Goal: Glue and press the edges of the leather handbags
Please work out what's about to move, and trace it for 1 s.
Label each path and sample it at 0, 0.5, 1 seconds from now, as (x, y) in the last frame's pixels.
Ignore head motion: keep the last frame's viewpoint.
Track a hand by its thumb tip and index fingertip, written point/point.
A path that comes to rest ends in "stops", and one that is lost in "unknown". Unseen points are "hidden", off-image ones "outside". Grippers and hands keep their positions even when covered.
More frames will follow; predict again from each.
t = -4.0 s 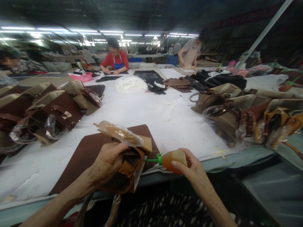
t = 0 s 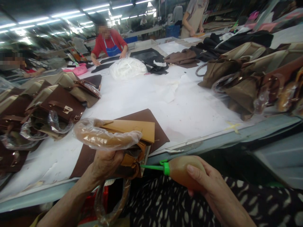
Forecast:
amber glue bottle with green nozzle: (186, 172) (184, 171) (190, 183)
right hand: (188, 165)/(180, 163) (186, 165)/(180, 163) (189, 182)/(191, 164)

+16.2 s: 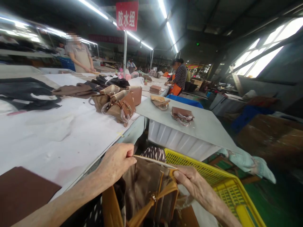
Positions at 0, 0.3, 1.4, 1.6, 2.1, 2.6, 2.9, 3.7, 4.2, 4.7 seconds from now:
tan leather handbag: (146, 192) (150, 195) (151, 195) (149, 196) (150, 199) (150, 199) (150, 200) (140, 195) (126, 207) (131, 209)
left hand: (133, 159)/(127, 161) (135, 160)/(129, 162) (131, 167)/(128, 171) (130, 167)/(128, 168) (130, 168)/(129, 170) (131, 169)/(130, 171) (132, 170)/(132, 172) (111, 168)/(126, 158) (95, 191)/(114, 179) (125, 184)/(134, 156)
right hand: (176, 172)/(171, 181) (172, 178)/(168, 167) (170, 168)/(171, 180) (170, 170)/(171, 181) (160, 174)/(159, 177) (160, 171)/(164, 183) (159, 169)/(164, 181) (159, 166)/(159, 174) (152, 174)/(154, 184) (148, 181)/(151, 191)

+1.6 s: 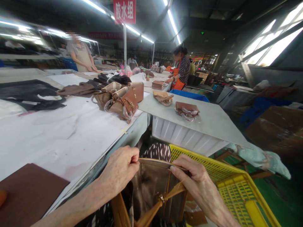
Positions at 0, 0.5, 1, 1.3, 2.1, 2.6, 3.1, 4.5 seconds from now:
tan leather handbag: (152, 194) (153, 196) (153, 197) (153, 197) (142, 192) (129, 205) (134, 206) (139, 208)
left hand: (132, 164)/(130, 166) (132, 165)/(131, 167) (133, 166)/(131, 169) (134, 167)/(133, 170) (113, 165)/(127, 155) (97, 189)/(116, 177) (128, 181)/(136, 153) (135, 174)/(133, 180)
right hand: (173, 167)/(175, 179) (163, 171)/(163, 174) (163, 168)/(168, 180) (162, 166)/(168, 178) (161, 163)/(162, 171) (154, 171)/(157, 181) (151, 178)/(154, 188) (143, 174)/(148, 182)

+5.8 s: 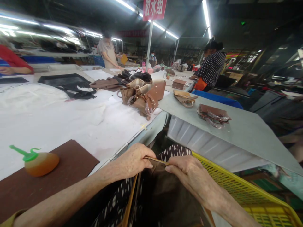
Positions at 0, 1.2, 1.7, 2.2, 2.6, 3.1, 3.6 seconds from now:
tan leather handbag: (163, 199) (148, 189) (147, 180) (145, 170) (162, 205) (164, 214) (166, 211)
left hand: (150, 168)/(151, 170) (156, 173)/(157, 159) unknown
right hand: (168, 166)/(177, 179) (160, 170)/(155, 166) unknown

